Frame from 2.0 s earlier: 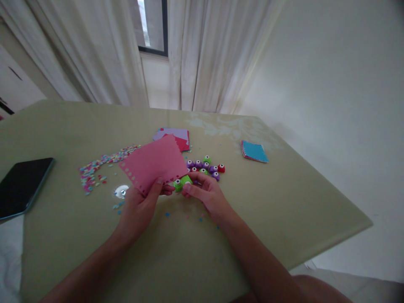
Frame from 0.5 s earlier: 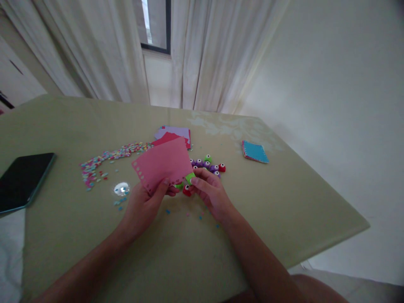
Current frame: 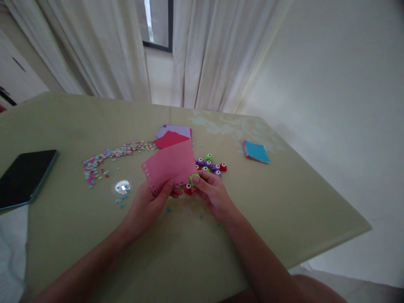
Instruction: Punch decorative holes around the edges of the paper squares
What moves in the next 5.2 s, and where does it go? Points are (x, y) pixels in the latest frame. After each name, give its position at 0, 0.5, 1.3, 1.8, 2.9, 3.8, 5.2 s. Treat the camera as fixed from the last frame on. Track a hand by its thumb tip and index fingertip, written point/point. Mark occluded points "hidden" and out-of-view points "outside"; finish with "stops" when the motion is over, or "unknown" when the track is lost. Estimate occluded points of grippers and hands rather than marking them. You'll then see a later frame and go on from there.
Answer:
pink paper square: (170, 165) (172, 166) (174, 168) (176, 168) (172, 159) (178, 161) (230, 150)
green craft punch: (194, 178) (194, 180) (194, 180) (194, 180) (223, 177) hidden (228, 187)
left hand: (175, 181)/(177, 191) (177, 181)/(179, 191) (176, 182)/(180, 191) (178, 182)/(182, 191) (174, 174)/(170, 176) (173, 170)/(173, 175) (186, 188)/(190, 172)
right hand: (191, 178)/(188, 179) (190, 178)/(191, 182) (190, 177)/(191, 182) (190, 177)/(191, 183) (219, 177)/(221, 172) (181, 155)/(185, 141) (238, 159)/(232, 161)

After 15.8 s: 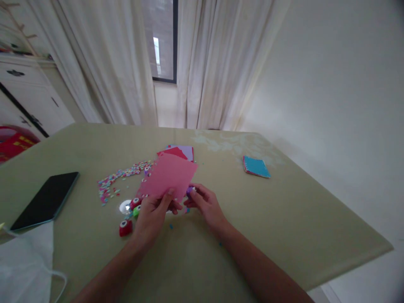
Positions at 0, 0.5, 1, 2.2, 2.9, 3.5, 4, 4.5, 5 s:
pink paper square: (169, 176) (166, 178) (165, 180) (169, 179) (173, 179) (174, 181) (175, 181) (177, 181) (178, 183)
purple craft punch: (191, 192) (191, 192) (191, 191) (188, 198) (188, 200) (187, 202) stops
left hand: (177, 189)/(178, 204) (181, 191)/(180, 197) (181, 193)/(182, 200) stops
right hand: (189, 192)/(185, 187) (192, 192)/(189, 186) (190, 198)/(189, 186) (188, 199)/(186, 191) (185, 207)/(184, 198) (182, 213)/(181, 200) (182, 209)/(181, 201) (182, 210)/(180, 204) (180, 208)/(180, 207)

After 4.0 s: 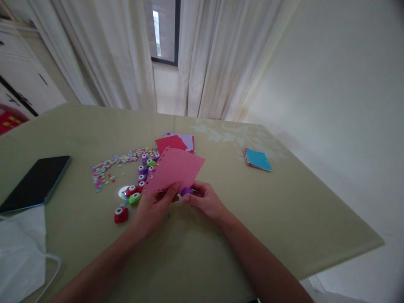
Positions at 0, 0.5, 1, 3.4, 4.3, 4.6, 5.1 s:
pink paper square: (174, 170) (176, 170) (177, 172) (160, 169) (170, 171) (172, 171) (168, 170)
purple craft punch: (186, 192) (187, 193) (187, 194) (207, 172) stops
left hand: (179, 185)/(177, 195) (181, 185)/(178, 196) (181, 186)/(178, 198) (170, 183)/(172, 201) (174, 185)/(175, 201) (176, 186)/(176, 199) (172, 183)/(173, 199)
right hand: (181, 199)/(179, 191) (181, 200)/(178, 193) (179, 198)/(179, 197) (192, 184)/(191, 179) (181, 198)/(186, 188) (179, 202)/(180, 191) (181, 202)/(185, 190)

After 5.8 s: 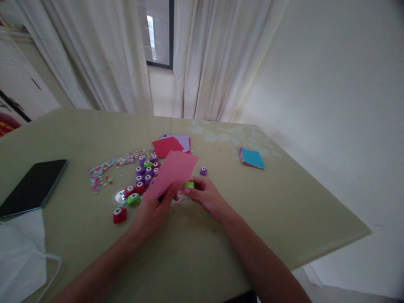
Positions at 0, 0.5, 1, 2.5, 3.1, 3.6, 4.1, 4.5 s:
pink paper square: (172, 174) (171, 174) (172, 174) (163, 180) (150, 166) (160, 172) (161, 178) (163, 178)
green craft punch: (133, 199) (133, 199) (133, 199) hidden (187, 179) stops
left hand: (174, 185)/(175, 197) (175, 184)/(176, 198) (176, 184)/(176, 198) (168, 195)/(172, 208) (166, 177)/(170, 190) (175, 182)/(177, 189) (179, 188)/(179, 195) (179, 188)/(180, 194)
right hand: (182, 191)/(181, 189) (182, 186)/(181, 189) (180, 186)/(180, 189) (158, 207)/(158, 204) (185, 179)/(183, 176) stops

